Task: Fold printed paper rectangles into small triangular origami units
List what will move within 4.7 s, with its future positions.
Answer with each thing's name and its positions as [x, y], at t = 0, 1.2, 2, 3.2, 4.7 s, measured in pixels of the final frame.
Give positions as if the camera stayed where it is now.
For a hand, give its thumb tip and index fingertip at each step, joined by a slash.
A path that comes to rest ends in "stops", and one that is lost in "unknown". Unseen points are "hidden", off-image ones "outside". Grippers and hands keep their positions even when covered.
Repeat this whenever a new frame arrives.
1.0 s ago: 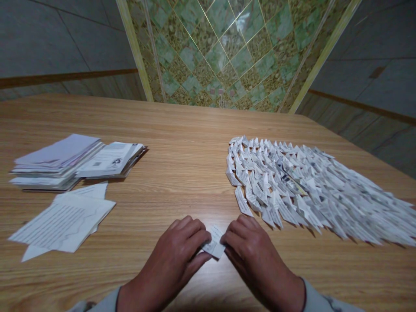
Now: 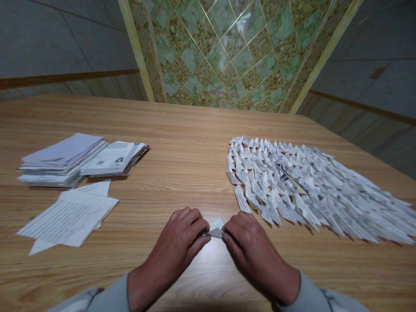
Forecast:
small folded paper origami boat: [216, 230] [217, 230] [217, 231] [215, 237] [219, 246]
left hand: [208, 235]/[206, 238] [208, 231]/[203, 236] [211, 236]/[214, 236] [210, 233]/[209, 243] [211, 240]/[208, 252]
right hand: [225, 234]/[227, 244] [227, 235]/[227, 239] [220, 234]/[218, 236] [219, 236]/[222, 239] [221, 240]/[223, 243]

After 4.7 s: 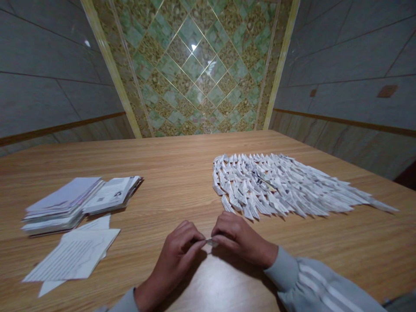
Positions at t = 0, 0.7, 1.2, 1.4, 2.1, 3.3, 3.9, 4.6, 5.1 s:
small folded paper origami boat: [211, 244] [209, 233] [205, 234] [207, 238] [205, 235] [201, 242] [202, 242] [204, 249] [204, 246]
left hand: [203, 239]/[203, 251] [199, 229]/[201, 235] [207, 238]/[206, 239] [207, 239]/[205, 239] [203, 240]/[205, 235] [201, 245]/[198, 240] [206, 244]/[206, 251] [205, 241]/[205, 251] [204, 240]/[204, 252]
right hand: [211, 238]/[214, 241] [215, 229]/[213, 235] [209, 239]/[207, 241] [209, 240]/[208, 241] [212, 239]/[205, 237] [208, 243]/[204, 238] [203, 240]/[205, 240] [206, 236]/[209, 247] [205, 236]/[210, 246]

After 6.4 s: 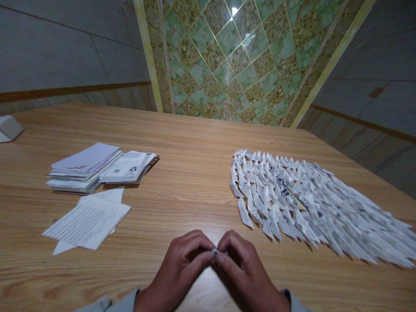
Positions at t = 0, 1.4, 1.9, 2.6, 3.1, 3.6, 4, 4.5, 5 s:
small folded paper origami boat: [214, 255] [210, 264] [214, 252] [217, 252] [218, 257] [218, 261] [217, 251] [214, 260] [214, 262]
right hand: [215, 253]/[221, 262] [213, 252]/[216, 267] [217, 250]/[216, 257] [222, 250]/[224, 260] [222, 248]/[223, 262] [220, 246]/[222, 257] [221, 244]/[219, 252] [217, 250]/[216, 257] [218, 250]/[215, 263]

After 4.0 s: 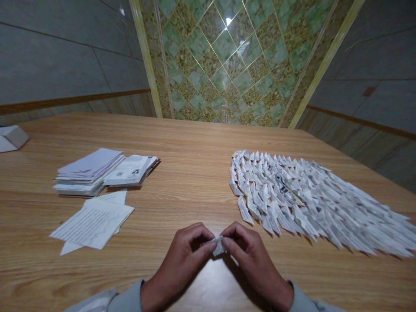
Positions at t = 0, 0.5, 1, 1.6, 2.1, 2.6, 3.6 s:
small folded paper origami boat: [218, 246] [216, 254] [215, 255] [218, 241] [215, 228] [218, 234] [220, 231]
left hand: [218, 243]/[216, 252] [217, 243]/[216, 258] [215, 243]/[215, 261] [207, 232]/[207, 245] [200, 219]/[198, 226] [204, 226]/[205, 233] [208, 234]/[205, 231]
right hand: [222, 238]/[221, 246] [218, 245]/[218, 252] [219, 244]/[217, 256] [227, 234]/[226, 245] [237, 229]/[231, 232] [226, 238]/[231, 245] [230, 233]/[228, 234]

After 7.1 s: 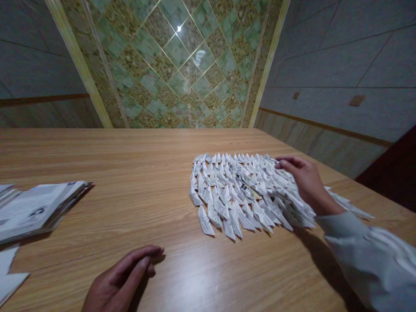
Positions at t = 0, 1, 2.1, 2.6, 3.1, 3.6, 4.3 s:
printed paper sheet with text: [34, 208] [43, 201] [114, 251] [85, 237] [72, 254] [53, 266] [175, 277]
paper sheet with pebble-pattern illustration: hidden hidden hidden [114, 229] [111, 238] [92, 232] [57, 264]
left hand: [151, 258]/[156, 253] [54, 219]/[50, 210] [78, 240]/[85, 236] [75, 255]/[91, 255] [98, 276]/[107, 261] [39, 278]/[79, 245] outside
right hand: [279, 160]/[275, 160] [181, 296]/outside [187, 276]/[174, 281] [186, 278]/[172, 288] [185, 285]/[174, 301] [184, 281]/[172, 289] [197, 283]/[193, 293]

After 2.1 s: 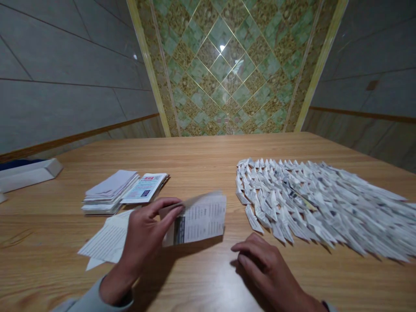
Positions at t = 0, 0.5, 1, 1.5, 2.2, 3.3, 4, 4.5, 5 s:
printed paper sheet with text: [195, 218] [174, 208] [165, 217] [161, 220] [232, 252] [231, 244] [230, 247] stops
paper sheet with pebble-pattern illustration: hidden [186, 208] [183, 214] [176, 206] [162, 220] stops
left hand: [180, 205]/[180, 205] [170, 217]/[176, 221] [179, 236]/[183, 229] [158, 224]/[171, 212] [226, 307]/[237, 283] [221, 262]/[221, 230] [224, 269]/[229, 240] [221, 266]/[228, 250] [219, 264]/[226, 259]
right hand: [242, 255]/[231, 256] [241, 257]/[230, 261] [238, 263]/[231, 272] [238, 260]/[229, 262] [248, 267]/[246, 273] [252, 251]/[264, 266] [249, 251]/[251, 253] [250, 257]/[239, 248] [248, 258]/[241, 254]

